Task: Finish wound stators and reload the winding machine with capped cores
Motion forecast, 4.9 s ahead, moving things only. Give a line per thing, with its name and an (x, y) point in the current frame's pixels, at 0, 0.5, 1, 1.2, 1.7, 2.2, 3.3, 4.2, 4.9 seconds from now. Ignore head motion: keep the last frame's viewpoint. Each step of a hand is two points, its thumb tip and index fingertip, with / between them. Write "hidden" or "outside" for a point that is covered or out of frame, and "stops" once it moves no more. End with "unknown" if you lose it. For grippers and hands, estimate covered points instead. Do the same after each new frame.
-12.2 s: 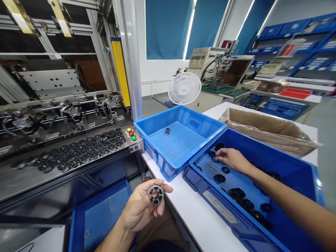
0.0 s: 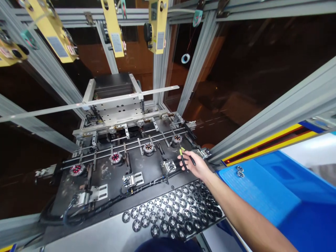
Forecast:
wire cutters: (184, 157) (183, 155) (121, 247) outside (120, 246) stops
red wound stator: (78, 169) (78, 169) (78, 169) (78, 169) (78, 169) (77, 170) (57, 172) outside outside
red wound stator: (116, 158) (116, 158) (116, 158) (116, 158) (116, 158) (115, 158) (112, 157) (90, 251) (90, 251)
right hand: (184, 151)/(181, 152) (183, 149)/(181, 150) outside/(117, 239) outside/(105, 245) (122, 234)/(120, 227) (114, 163)/(111, 158) (104, 167)/(104, 163) (149, 164)/(147, 163) (176, 139)/(175, 136)

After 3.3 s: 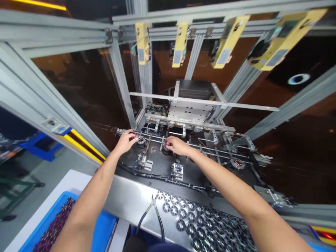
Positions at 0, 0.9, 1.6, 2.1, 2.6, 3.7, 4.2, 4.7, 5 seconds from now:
red wound stator: (134, 135) (121, 193) stops
red wound stator: (168, 144) (131, 197) stops
copper wound stator: (200, 154) (200, 154) (200, 153) (203, 155) (167, 179) (118, 202) stops
copper wound stator: (237, 164) (237, 164) (240, 162) (237, 162) (238, 163) (128, 212) stops
black capped stator core: hidden hidden hidden hidden hidden (167, 209) (162, 217) (153, 241) (151, 241)
left hand: (137, 141)/(136, 138) (156, 172)/(157, 169) (200, 156)/(201, 151) (205, 155)/(205, 152) (168, 184)/(167, 184) (120, 232)/(120, 222) (142, 232)/(143, 220) (148, 240)/(149, 219) (150, 244)/(149, 222)
right hand: (163, 148)/(162, 145) (205, 167)/(203, 166) (237, 162)/(236, 158) (235, 161)/(234, 157) (236, 160)/(235, 157) (167, 216)/(165, 214) (158, 219)/(158, 215) (153, 245)/(149, 233) (157, 244)/(147, 238)

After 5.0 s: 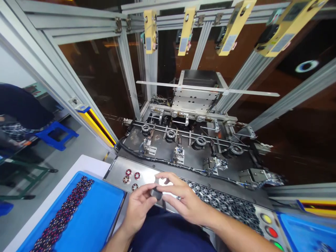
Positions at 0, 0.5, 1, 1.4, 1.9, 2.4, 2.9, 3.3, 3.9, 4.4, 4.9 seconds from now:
black capped stator core: (156, 194) (153, 176) (145, 127) stops
black capped stator core: hidden hidden hidden hidden hidden hidden (161, 176) (173, 190) (177, 201) (173, 132) (170, 133)
left hand: (156, 197)/(155, 184) (149, 195)/(149, 179) (134, 189)/(132, 185) (136, 186)/(136, 183) (138, 186)/(138, 185) (152, 186)/(153, 181) (165, 177)/(164, 174) (173, 193)/(170, 186) (176, 206)/(181, 192) (171, 204)/(178, 198) (174, 206)/(177, 200)
right hand: (161, 195)/(154, 191) (153, 177)/(155, 186) (142, 127)/(142, 125) (144, 128)/(144, 126) (143, 129)/(144, 127) (148, 135)/(145, 130) (173, 165)/(166, 158) (177, 190)/(171, 184) (183, 201)/(176, 206) (172, 134)/(172, 135) (168, 135)/(167, 132)

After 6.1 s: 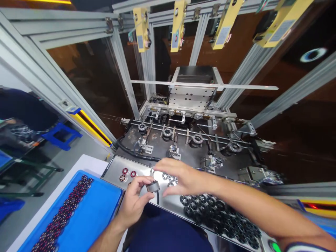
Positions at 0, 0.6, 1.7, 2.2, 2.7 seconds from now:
black capped stator core: (153, 187) (169, 204) (197, 140) hidden hidden
left hand: (152, 192)/(149, 183) (166, 203)/(166, 189) (171, 192)/(170, 192) (168, 192)/(167, 186) (164, 188)/(161, 184)
right hand: (161, 192)/(151, 167) (178, 206)/(171, 206) (196, 139)/(194, 136) unknown

